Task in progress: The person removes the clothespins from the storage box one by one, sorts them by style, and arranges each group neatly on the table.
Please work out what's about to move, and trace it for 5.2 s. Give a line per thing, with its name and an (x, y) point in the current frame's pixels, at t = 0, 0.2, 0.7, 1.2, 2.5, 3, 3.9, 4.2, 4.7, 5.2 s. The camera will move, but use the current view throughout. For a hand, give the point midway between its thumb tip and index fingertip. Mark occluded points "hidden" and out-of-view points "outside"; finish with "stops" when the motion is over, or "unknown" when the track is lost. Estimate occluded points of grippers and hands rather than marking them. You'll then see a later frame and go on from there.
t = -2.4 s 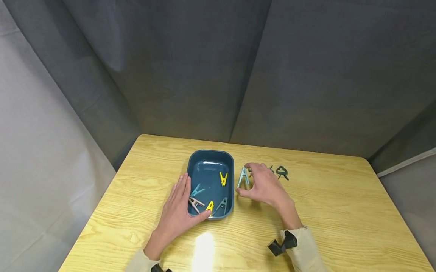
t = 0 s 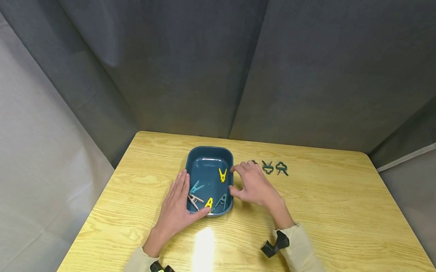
right hand: (237, 179) (226, 186) (205, 197) (200, 201) (205, 195) stops

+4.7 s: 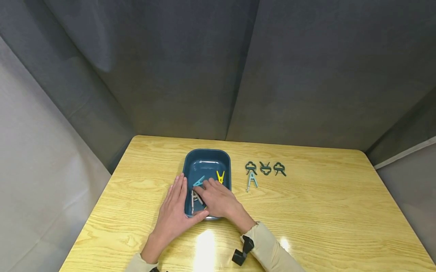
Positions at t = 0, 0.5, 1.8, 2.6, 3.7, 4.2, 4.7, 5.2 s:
pale pink large clothespin: (194, 197) (194, 198) (198, 197) (198, 195) (203, 192) (215, 189) (226, 187) (237, 184)
right hand: (200, 199) (200, 198) (204, 199) (205, 198) (207, 196) (219, 192) (230, 189) (241, 186)

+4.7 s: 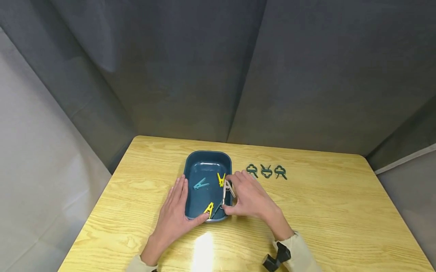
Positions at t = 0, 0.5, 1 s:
pale pink large clothespin: (227, 189) (239, 186) (249, 182)
right hand: (231, 191) (242, 188) (253, 184)

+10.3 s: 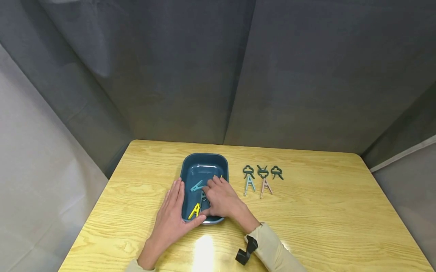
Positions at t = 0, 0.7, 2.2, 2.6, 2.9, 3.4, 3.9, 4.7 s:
dark teal large clothespin: (203, 198) (203, 198) (203, 198) (204, 198) (203, 197) (205, 194) (209, 189) (222, 188)
right hand: (208, 200) (208, 200) (208, 199) (208, 200) (207, 201) (209, 197) (213, 193) (225, 190)

